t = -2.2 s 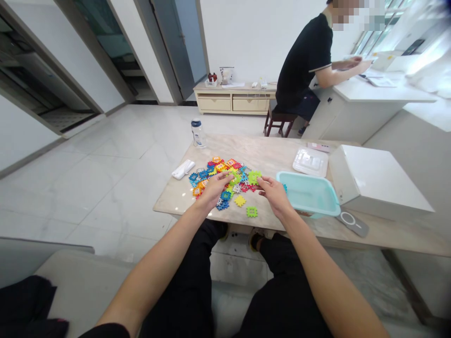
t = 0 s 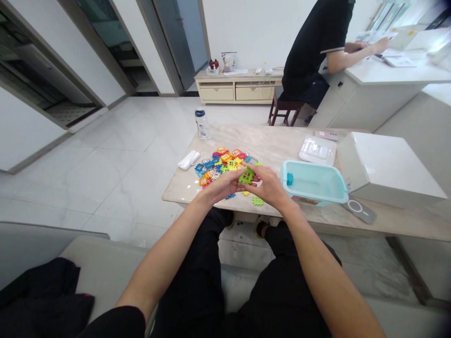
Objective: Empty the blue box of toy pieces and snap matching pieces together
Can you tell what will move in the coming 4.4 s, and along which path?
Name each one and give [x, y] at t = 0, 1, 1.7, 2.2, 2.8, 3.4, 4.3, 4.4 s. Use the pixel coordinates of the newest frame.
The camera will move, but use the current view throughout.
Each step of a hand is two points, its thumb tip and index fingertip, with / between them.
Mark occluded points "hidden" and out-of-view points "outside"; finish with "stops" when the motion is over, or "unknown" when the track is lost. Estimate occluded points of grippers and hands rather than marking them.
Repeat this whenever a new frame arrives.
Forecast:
lime green square snap piece: [258, 201] [258, 201] [258, 201] [258, 201] [258, 201] [258, 200] [256, 184] [256, 183]
lime green square snap piece: [247, 176] [247, 177] [247, 176] [246, 176] [260, 200] [259, 198] [256, 178] [257, 178]
left hand: [246, 170]/[254, 176] [247, 174]/[254, 176] [247, 173]/[252, 176] [248, 170]/[249, 177] [236, 179]/[235, 175] [226, 177]/[228, 176] [255, 177]/[260, 182] [257, 179]/[262, 183]
right hand: [243, 184]/[241, 165] [242, 185]/[239, 166] [244, 184]/[242, 165] [244, 182]/[244, 167] [261, 206]/[260, 198] [259, 204]/[260, 198] [253, 189]/[254, 172] [254, 189]/[255, 173]

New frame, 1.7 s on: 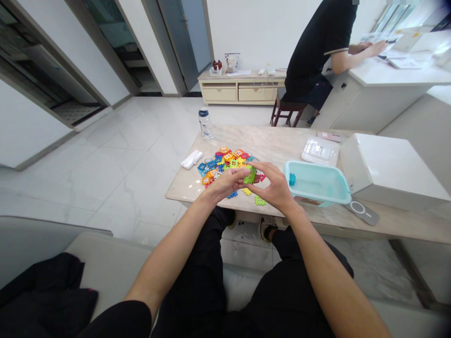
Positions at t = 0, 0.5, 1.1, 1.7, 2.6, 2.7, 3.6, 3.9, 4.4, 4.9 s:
lime green square snap piece: [260, 200] [260, 200] [260, 200] [259, 199] [260, 181] [261, 180] [260, 181] [261, 178] [259, 175] [256, 174]
lime green square snap piece: [250, 175] [249, 175] [261, 199] [261, 198] [259, 177] [260, 177] hidden hidden hidden hidden
left hand: [251, 172]/[255, 175] [251, 169]/[252, 176] [239, 178]/[238, 175] [229, 176]/[231, 175] [258, 176]/[263, 181] [260, 177]/[264, 182] [262, 182]/[264, 183] [262, 178]/[259, 172] [258, 180]/[254, 183] [255, 178]/[251, 182]
right hand: [247, 183]/[246, 164] [247, 181]/[247, 166] [263, 206]/[261, 197] [261, 204]/[261, 197] [256, 188]/[257, 171] [257, 188]/[258, 171] [257, 189]/[256, 175] [257, 184]/[256, 171] stops

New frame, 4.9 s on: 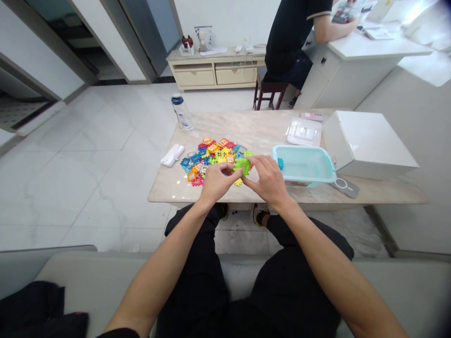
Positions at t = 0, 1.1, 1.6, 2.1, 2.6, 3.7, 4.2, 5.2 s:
lime green square snap piece: [242, 167] [241, 175] [249, 188] stops
lime green square snap piece: hidden hidden hidden hidden [222, 172] [228, 170] [245, 166] [245, 174]
left hand: [242, 170]/[238, 174] [224, 156]/[219, 158] [204, 151]/[211, 161] [201, 149]/[211, 162] [212, 160]/[211, 162] [230, 177]/[227, 173] [251, 160]/[250, 169] [249, 175]/[246, 176]
right hand: [243, 175]/[243, 159] [241, 181]/[241, 169] [252, 192]/[251, 184] [252, 194]/[253, 185] [252, 198]/[252, 183] [251, 192]/[251, 184] [246, 178]/[245, 158] [248, 181]/[240, 167]

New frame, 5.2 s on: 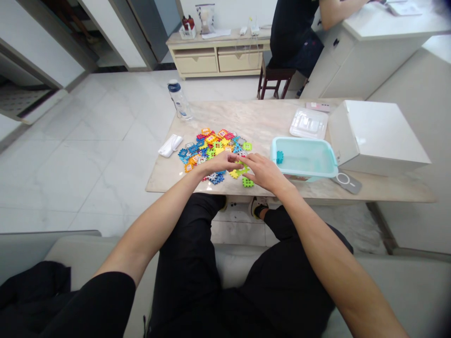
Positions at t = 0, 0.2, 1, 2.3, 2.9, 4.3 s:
lime green square snap piece: [248, 182] [248, 182] [248, 182] [248, 182] [247, 182] [242, 159]
lime green square snap piece: [241, 166] [243, 161] [245, 174] [249, 180] hidden hidden
left hand: [244, 168]/[242, 169] [246, 167]/[236, 168] [246, 172]/[237, 177] [219, 161]/[216, 166] [228, 165]/[224, 169] [245, 160]/[242, 162]
right hand: [244, 174]/[236, 159] [243, 167]/[245, 157] [243, 179]/[239, 167] [249, 188]/[248, 178] [250, 188]/[249, 181] [237, 169]/[238, 147]

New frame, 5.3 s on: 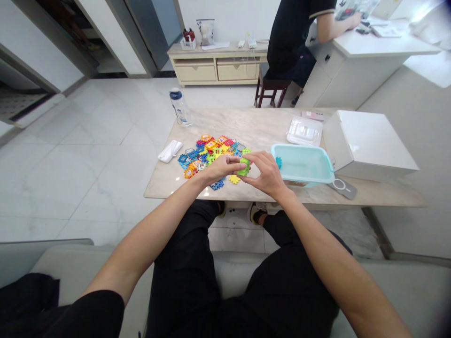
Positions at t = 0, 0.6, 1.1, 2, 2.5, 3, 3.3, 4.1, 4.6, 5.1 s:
lime green square snap piece: [244, 167] [244, 168] [245, 168] [243, 168] [243, 166] [243, 167] [243, 167] [244, 167] [249, 158] [249, 156]
left hand: [249, 167]/[249, 167] [248, 168]/[251, 169] [247, 166]/[250, 167] [247, 168]/[250, 168] [246, 167]/[249, 167] [245, 167]/[248, 167] [245, 167]/[248, 167] [246, 168]/[247, 164] [251, 167]/[245, 157] [254, 162]/[247, 162]
right hand: [239, 175]/[240, 158] [240, 174]/[241, 160] [240, 174]/[240, 159] [241, 174]/[240, 160] [241, 173]/[242, 158] [242, 173]/[241, 160] [243, 173]/[241, 159] [243, 173]/[241, 160] [250, 165]/[252, 155] [251, 163]/[252, 152]

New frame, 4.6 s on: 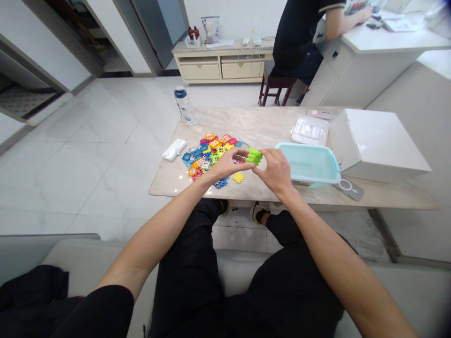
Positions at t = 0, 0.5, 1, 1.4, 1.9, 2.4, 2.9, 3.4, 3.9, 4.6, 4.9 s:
lime green square snap piece: [254, 157] [254, 154] [253, 154] [252, 155] [253, 157] [251, 155] [251, 158] [251, 159] [251, 160] [249, 163] [251, 178]
left hand: [255, 166]/[249, 156] [259, 160]/[251, 161] [257, 159]/[251, 161] [254, 159]/[247, 166] [255, 161]/[245, 167] [255, 156]/[248, 165] [252, 160]/[240, 167] [253, 161]/[242, 168] [252, 163]/[235, 168] [249, 155]/[243, 161] [235, 151]/[232, 156]
right hand: [254, 164]/[256, 153] [255, 162]/[256, 150] [255, 162]/[255, 149] [252, 164]/[251, 149] [250, 163]/[250, 151] [249, 162]/[252, 146] [251, 167]/[251, 154] [251, 167]/[251, 156] [249, 168]/[249, 158] [248, 169]/[248, 157] [252, 183]/[253, 175]

